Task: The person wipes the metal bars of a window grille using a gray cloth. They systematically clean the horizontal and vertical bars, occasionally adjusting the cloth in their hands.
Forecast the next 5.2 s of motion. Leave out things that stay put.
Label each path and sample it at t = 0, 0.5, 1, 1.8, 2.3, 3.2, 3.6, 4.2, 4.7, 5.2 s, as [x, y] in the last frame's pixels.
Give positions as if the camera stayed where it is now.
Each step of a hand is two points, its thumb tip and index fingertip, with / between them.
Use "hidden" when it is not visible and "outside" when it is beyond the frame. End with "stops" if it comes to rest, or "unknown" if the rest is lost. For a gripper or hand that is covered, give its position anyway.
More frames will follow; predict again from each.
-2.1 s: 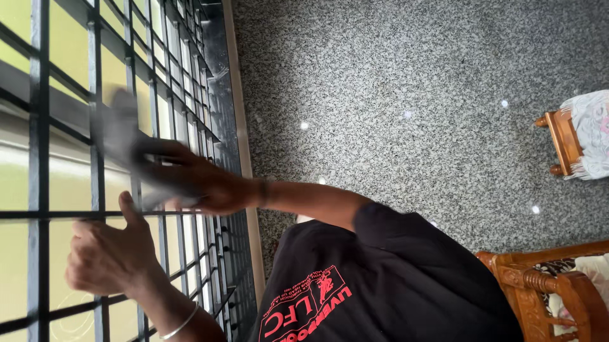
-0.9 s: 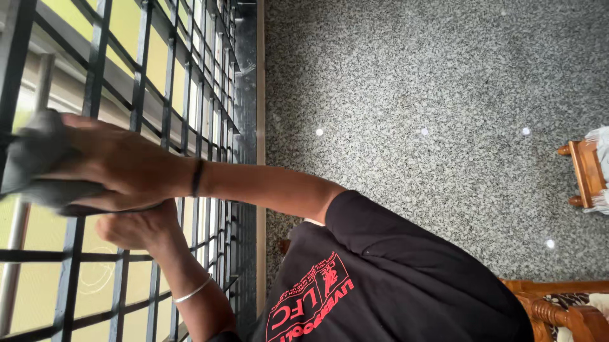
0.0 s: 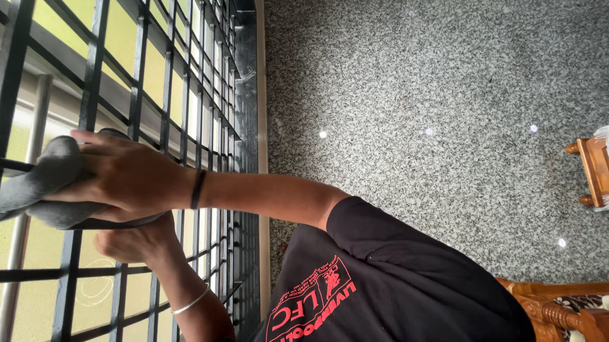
gray cleaning cloth: [52, 185] [79, 187] [89, 185] [101, 182] [114, 72] [85, 126] [91, 113] [131, 144] [162, 177] [182, 155]
left hand: [147, 183]/[124, 203] [141, 184]/[119, 200] [138, 184]/[127, 204] [138, 179]/[110, 186] [139, 168]/[124, 198] [125, 178]/[120, 211] [124, 178]/[116, 212] [159, 196]/[121, 208] [159, 196]/[125, 209] [158, 198]/[119, 207]
right hand: [77, 215]/[45, 201] [102, 220]/[73, 204] [108, 217]/[76, 196] [114, 214]/[82, 196] [104, 139]/[84, 101] [100, 171]/[63, 162] [104, 160]/[70, 153] [135, 177]/[108, 172] [145, 145]/[135, 180] [188, 123]/[173, 136]

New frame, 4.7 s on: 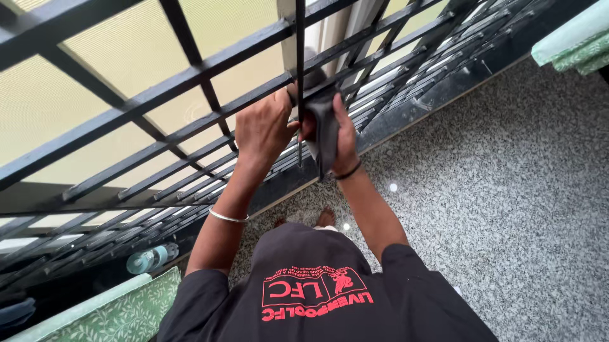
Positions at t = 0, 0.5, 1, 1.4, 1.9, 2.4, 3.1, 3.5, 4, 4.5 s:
gray cleaning cloth: [322, 123] [346, 124] [347, 100] [331, 123] [323, 137] [370, 82] [356, 100] [394, 78] [375, 102] [356, 105]
right hand: [342, 94]/[308, 104] [380, 116]/[359, 107] [312, 118]/[306, 110] [325, 134]/[329, 118] [330, 135]/[328, 125] [365, 102]/[356, 72] [356, 113]/[353, 93] [394, 96]/[392, 71] [373, 107]/[383, 82] [345, 120]/[342, 98]

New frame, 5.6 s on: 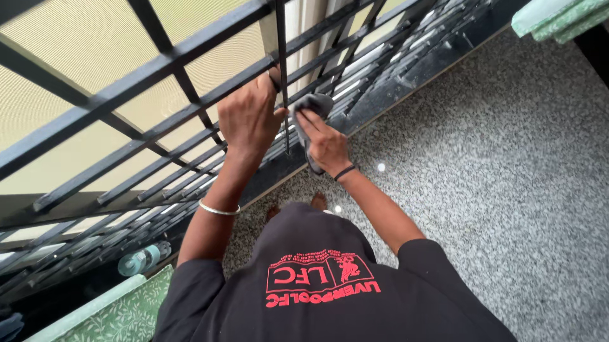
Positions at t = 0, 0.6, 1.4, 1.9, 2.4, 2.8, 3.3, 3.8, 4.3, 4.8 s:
gray cleaning cloth: [312, 116] [332, 94] [381, 78] [357, 107] [361, 81] [365, 79] [353, 100] [359, 97] [333, 126] [327, 130]
left hand: [283, 109]/[263, 95] [283, 109]/[262, 95] [291, 108]/[263, 91] [293, 109]/[270, 91] [296, 107]/[269, 90] [295, 111]/[269, 92] [292, 109]/[267, 93] [292, 107]/[263, 94] stops
right hand: [315, 132]/[298, 111] [343, 111]/[325, 98] [385, 79]/[391, 67] [371, 102]/[369, 101] [362, 95]/[354, 77] [366, 87]/[358, 74] [371, 83]/[367, 77] [370, 77]/[366, 75] [339, 110]/[331, 107] [333, 118]/[324, 117]

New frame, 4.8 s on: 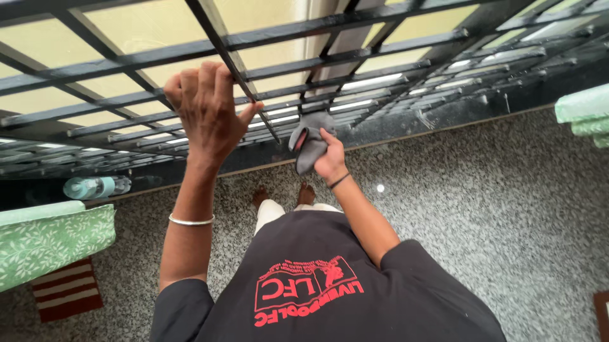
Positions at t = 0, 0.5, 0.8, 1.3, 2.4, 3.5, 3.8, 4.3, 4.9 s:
gray cleaning cloth: [311, 140] [280, 142] [282, 151] [276, 136] [321, 188] [358, 201] [389, 174] [380, 101] [402, 78]
left hand: [261, 101]/[229, 77] [261, 106]/[232, 79] [262, 105]/[231, 77] [262, 104]/[230, 74] [272, 155]/[247, 136] [333, 195]/[358, 173] [354, 190]/[372, 158] [401, 123]/[396, 102] [428, 84]/[397, 80]
right hand: [322, 130]/[313, 125] [289, 122]/[279, 122] [291, 144]/[287, 135] [270, 135]/[276, 114] [328, 179]/[325, 170] [379, 191]/[376, 169] [402, 154]/[396, 137] [521, 32]/[527, 14] [462, 44]/[492, 38]

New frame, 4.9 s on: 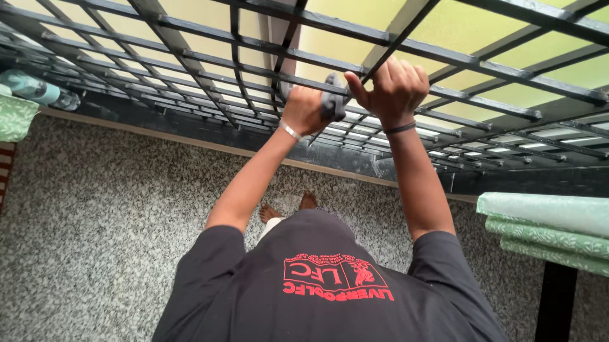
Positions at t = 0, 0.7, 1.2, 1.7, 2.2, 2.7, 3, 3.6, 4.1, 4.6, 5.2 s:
gray cleaning cloth: [325, 99] [302, 110] [312, 93] [263, 139] [304, 92] [290, 115] [316, 73] [329, 77] [341, 41] [336, 36] outside
left hand: [343, 112]/[323, 99] [331, 126]/[323, 93] [346, 129]/[326, 92] [266, 130]/[277, 125] [374, 125]/[331, 92] [294, 106]/[296, 101] [380, 124]/[353, 53] [326, 91]/[335, 74] [410, 90]/[378, 26] [378, 65]/[368, 36] [475, 24]/outside
right hand: [345, 73]/[377, 82] [348, 67]/[377, 77] [351, 67]/[381, 78] [350, 69]/[380, 82] [349, 66]/[383, 80] [352, 68]/[384, 87] [351, 70]/[383, 77] [350, 73]/[383, 84] [366, 68]/[380, 78] [360, 67]/[381, 73] [354, 68]/[383, 79]

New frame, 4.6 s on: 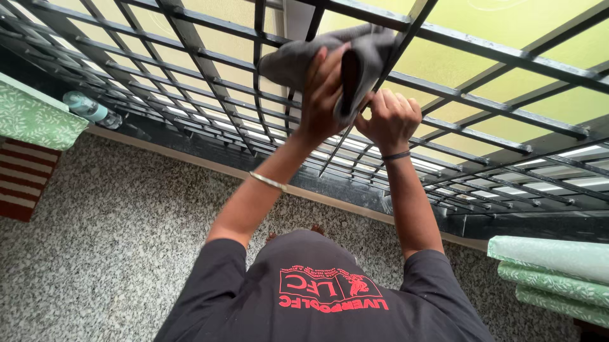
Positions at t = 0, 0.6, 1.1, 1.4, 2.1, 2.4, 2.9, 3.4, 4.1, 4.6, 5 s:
gray cleaning cloth: [333, 66] [336, 23] [342, 48] [300, 26] [251, 71] [197, 60] [194, 39] [191, 15] [227, 171] [231, 179] [242, 163]
left hand: [368, 91]/[359, 67] [434, 55]/outside [367, 72]/[361, 33] [333, 60]/[314, 5] [251, 91]/[244, 66] [175, 95]/[189, 60] unknown
right hand: [357, 96]/[376, 102] [351, 96]/[377, 107] [348, 98]/[377, 114] [348, 98]/[375, 114] [346, 99]/[375, 113] [346, 96]/[374, 111] [346, 99]/[374, 110] [348, 104]/[378, 114] [348, 99]/[374, 110] [349, 103]/[374, 108] [284, 191]/[284, 169]

